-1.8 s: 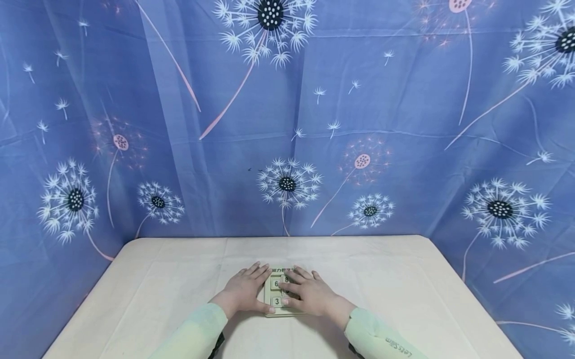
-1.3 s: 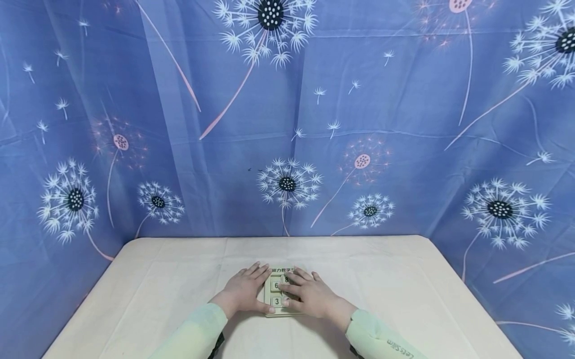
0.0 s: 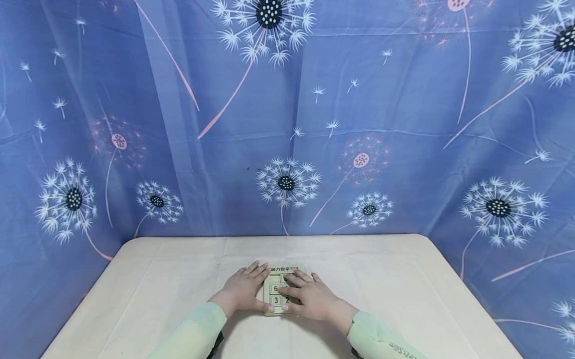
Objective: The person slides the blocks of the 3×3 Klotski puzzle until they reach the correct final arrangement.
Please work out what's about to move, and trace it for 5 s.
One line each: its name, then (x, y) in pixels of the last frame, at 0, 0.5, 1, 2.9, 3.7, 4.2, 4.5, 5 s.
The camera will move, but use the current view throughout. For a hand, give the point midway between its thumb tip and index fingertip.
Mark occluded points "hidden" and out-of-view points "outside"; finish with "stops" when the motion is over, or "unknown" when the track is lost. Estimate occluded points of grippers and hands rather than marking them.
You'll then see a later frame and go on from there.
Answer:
right hand: (283, 300) (283, 300) (283, 300) (292, 288) stops

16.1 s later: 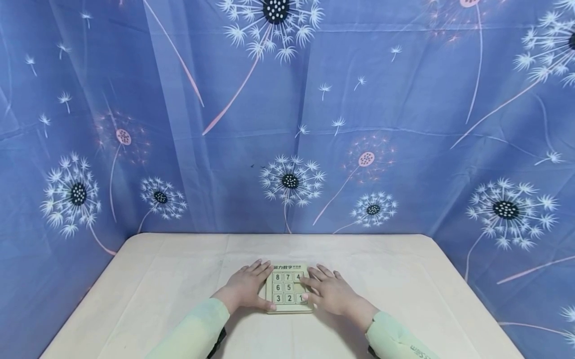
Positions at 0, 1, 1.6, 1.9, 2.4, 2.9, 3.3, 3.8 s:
right hand: (304, 287) (307, 305) (306, 314) unknown

